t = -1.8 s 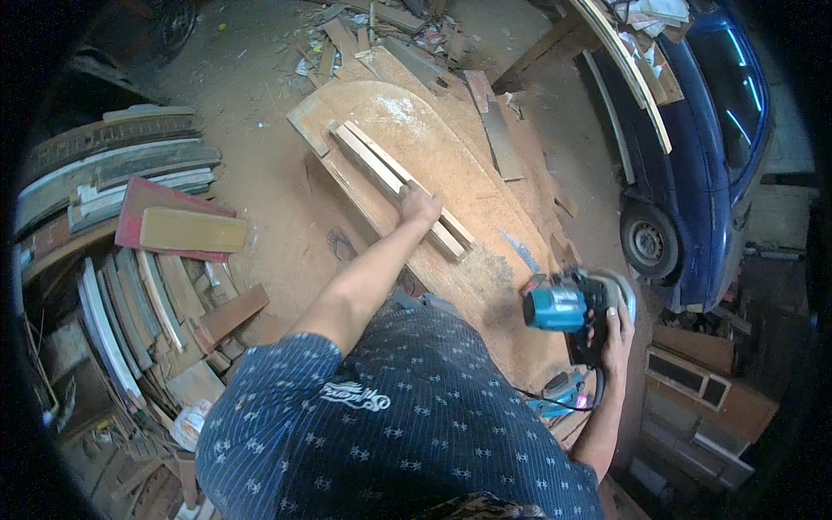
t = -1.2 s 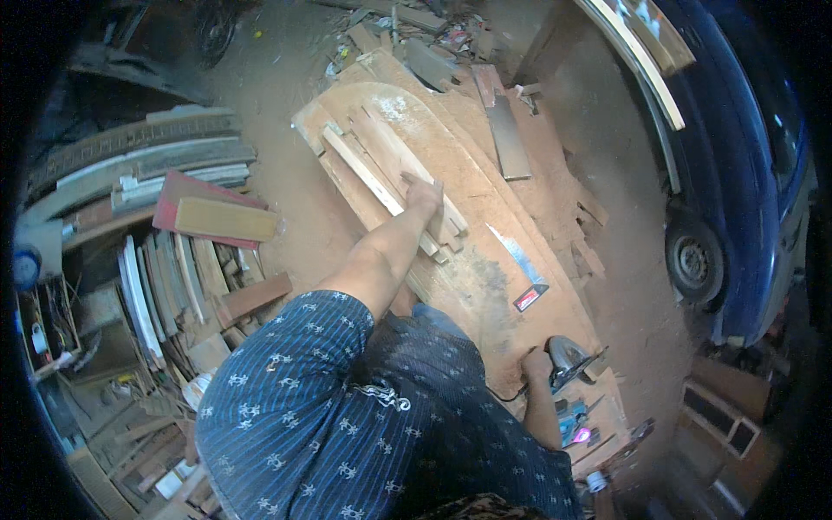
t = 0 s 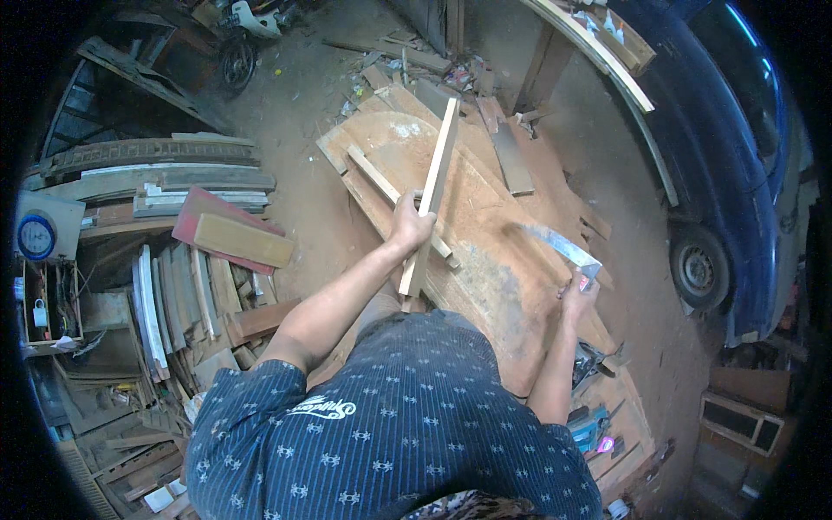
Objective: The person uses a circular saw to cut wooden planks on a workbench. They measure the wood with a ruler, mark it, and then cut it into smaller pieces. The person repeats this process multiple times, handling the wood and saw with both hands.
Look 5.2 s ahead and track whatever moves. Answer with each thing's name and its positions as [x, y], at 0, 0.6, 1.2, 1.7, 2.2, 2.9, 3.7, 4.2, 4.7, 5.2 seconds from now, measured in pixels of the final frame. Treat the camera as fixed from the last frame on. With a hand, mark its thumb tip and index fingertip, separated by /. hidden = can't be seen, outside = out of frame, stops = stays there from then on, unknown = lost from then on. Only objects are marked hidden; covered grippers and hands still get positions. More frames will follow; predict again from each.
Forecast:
metal try square with red handle: [567, 250] [545, 221] [541, 226] [538, 225] [533, 222] [567, 192] [521, 193] [525, 191] stops
pale wooden plank with tenon ends: [432, 198] [480, 168] [474, 173] [467, 178] [460, 179] [388, 159] [427, 172] [433, 174] stops
left hand: [430, 214]/[424, 198] [454, 234]/[458, 196] [452, 237]/[453, 198] [450, 238]/[450, 200] [448, 237]/[445, 199] [394, 166]/[409, 173] [411, 167]/[430, 175] [419, 169]/[432, 164] stops
right hand: [579, 270]/[579, 277] [587, 263]/[584, 270] [585, 268]/[582, 276] [582, 266]/[579, 273] [580, 260]/[578, 266] [590, 252]/[584, 262] [579, 241]/[578, 251] [587, 231]/[587, 241] stops

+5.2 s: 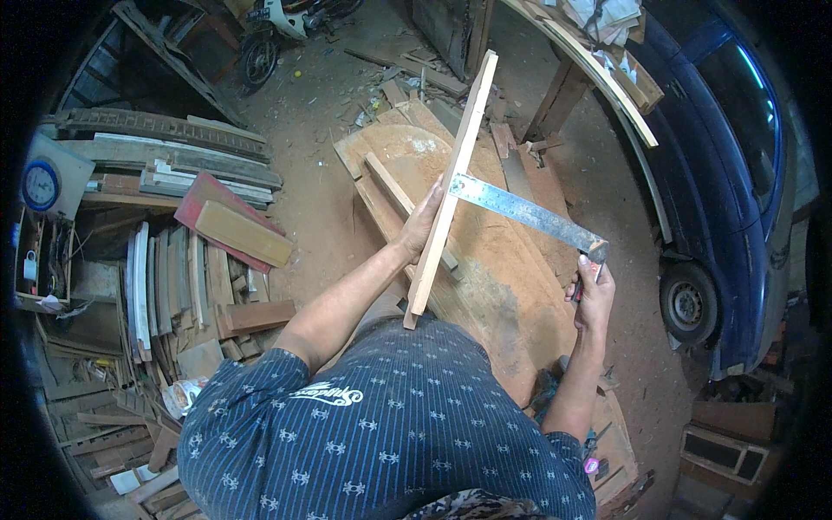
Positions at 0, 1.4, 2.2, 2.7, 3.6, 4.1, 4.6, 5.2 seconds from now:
metal try square with red handle: [536, 216] hidden hidden hidden hidden hidden hidden [518, 284]
pale wooden plank with tenon ends: [451, 190] [313, 270] [328, 265] [321, 272] [305, 280] [323, 236] stops
pale wooden plank with tenon ends: [402, 204] [402, 204] [402, 204] [402, 204] [402, 204] [402, 204] [407, 211] [413, 239]
left hand: [439, 186]/[450, 182] [315, 280]/[324, 283] [323, 278]/[332, 284] [317, 281]/[324, 286] [302, 269]/[292, 263] [384, 243]/[366, 238] [444, 238]/[411, 233] [408, 261]/[407, 259]

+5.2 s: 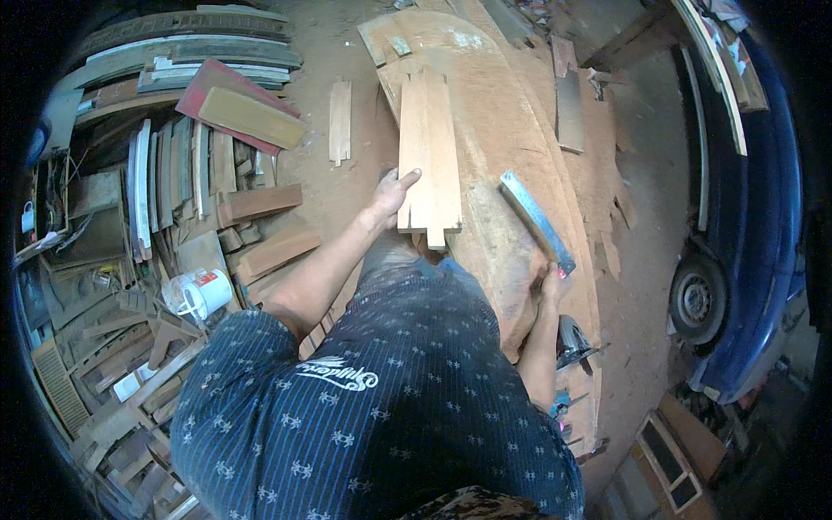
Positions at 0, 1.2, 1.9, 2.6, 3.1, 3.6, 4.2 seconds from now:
metal try square with red handle: [541, 226] [554, 248] stops
pale wooden plank with tenon ends: [428, 159] [429, 119] [433, 162] [552, 100] [574, 112] [570, 118] [570, 118]
left hand: [422, 174]/[422, 169] [416, 113]/[426, 113] [428, 191]/[423, 163] [327, 253]/[323, 253] [332, 288]/[329, 290] [303, 301]/[304, 298] [316, 342]/[320, 342]
right hand: [552, 262]/[550, 264] [552, 281]/[550, 285] [465, 208]/[452, 216] [560, 128]/[562, 140] [562, 164]/[572, 158] [454, 334]/[456, 345] [392, 396]/[400, 400]

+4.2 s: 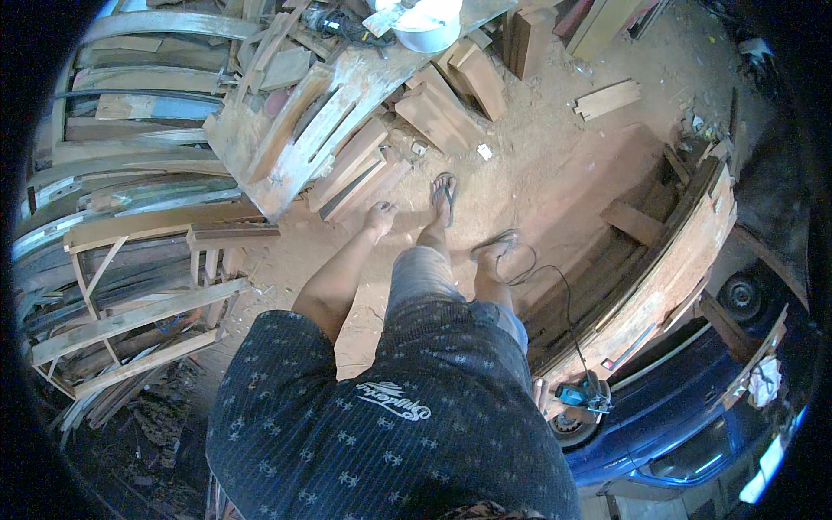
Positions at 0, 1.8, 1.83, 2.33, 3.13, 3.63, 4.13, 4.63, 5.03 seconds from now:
plain thick wooden plank: [348, 162] [348, 162] [348, 162] [348, 166] [359, 192] [401, 223] [397, 159] stops
thick wooden plank with dark painted side: hidden hidden hidden hidden hidden [331, 193] [331, 193] [344, 173] [350, 177]
left hand: [396, 208]/[389, 207] [329, 224]/[326, 223] [329, 218]/[325, 218] [321, 184]/[326, 185] [355, 212]/[347, 189] [374, 203]/[366, 184] [361, 198]/[338, 179] [349, 187]/[336, 165] [350, 193]/[346, 161]
right hand: [535, 372]/[528, 375] [422, 420]/[435, 417] [418, 419]/[431, 416] [402, 413]/[413, 415] [414, 418]/[418, 413] [436, 429]/[438, 424] [417, 432]/[425, 428] [430, 418]/[424, 422] [432, 408]/[438, 411]

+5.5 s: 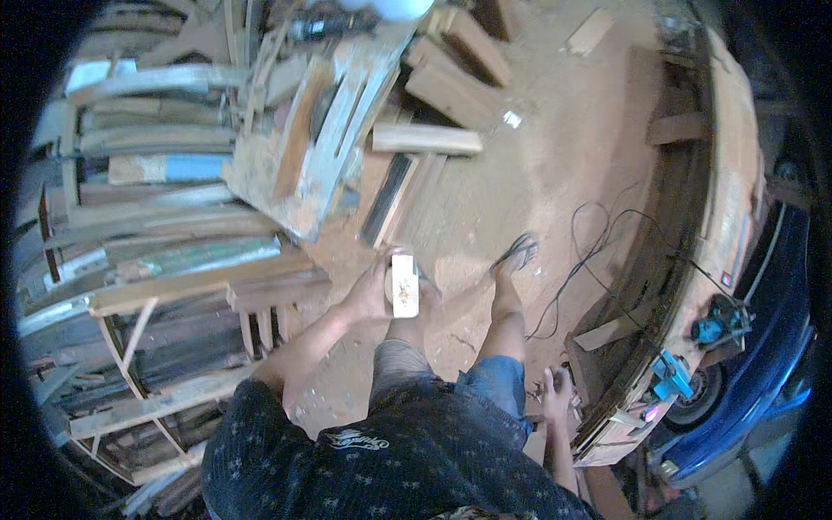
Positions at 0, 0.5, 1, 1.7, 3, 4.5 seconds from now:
thick wooden plank with dark painted side: [404, 286] [714, 257] [750, 195] [780, 122] [745, 118] [734, 99]
left hand: [413, 306]/[403, 244] [788, 173]/[745, 94] [712, 102]/[731, 136] unknown
right hand: [546, 372]/[549, 371] [689, 335]/[664, 317] [740, 321]/[756, 306] [774, 205]/[783, 196] [747, 167]/[748, 165] [741, 138]/[743, 140]

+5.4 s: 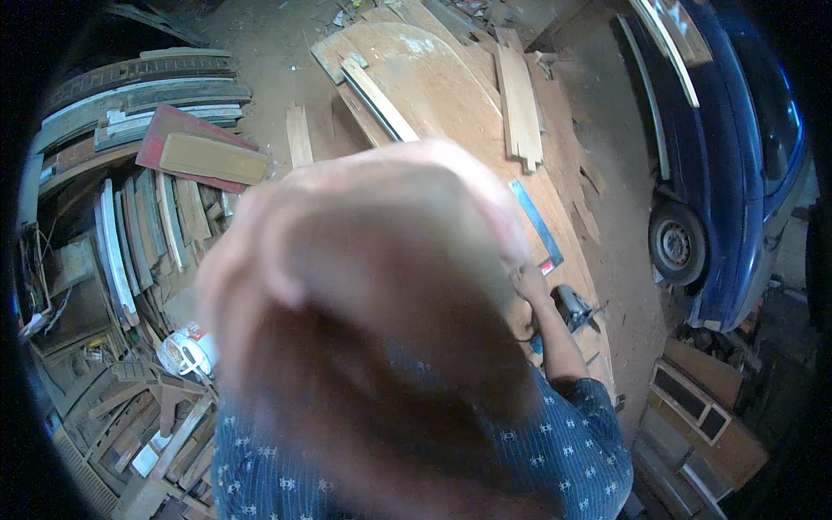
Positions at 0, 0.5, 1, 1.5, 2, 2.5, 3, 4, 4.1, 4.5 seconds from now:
teal circular saw: [569, 312] [576, 327] [584, 344] [531, 313] [492, 250] [460, 242] [453, 228] [445, 214] [444, 213] [438, 202]
left hand: [457, 381]/[479, 374] outside [471, 350]/[502, 304] [434, 184]/[442, 166] [462, 204]/[454, 207] [447, 211]/[436, 212] [432, 196]/[425, 200] [424, 184]/[418, 186] [423, 181]/[417, 184] [418, 173]/[412, 174]
right hand: [513, 270]/[524, 271] [529, 313]/[537, 314] [585, 330]/[591, 329] [551, 336]/[551, 327] [492, 282]/[505, 266] [453, 269]/[466, 260] [447, 251]/[457, 245] [441, 234]/[451, 230] [440, 231]/[450, 227] [437, 221]/[446, 218]

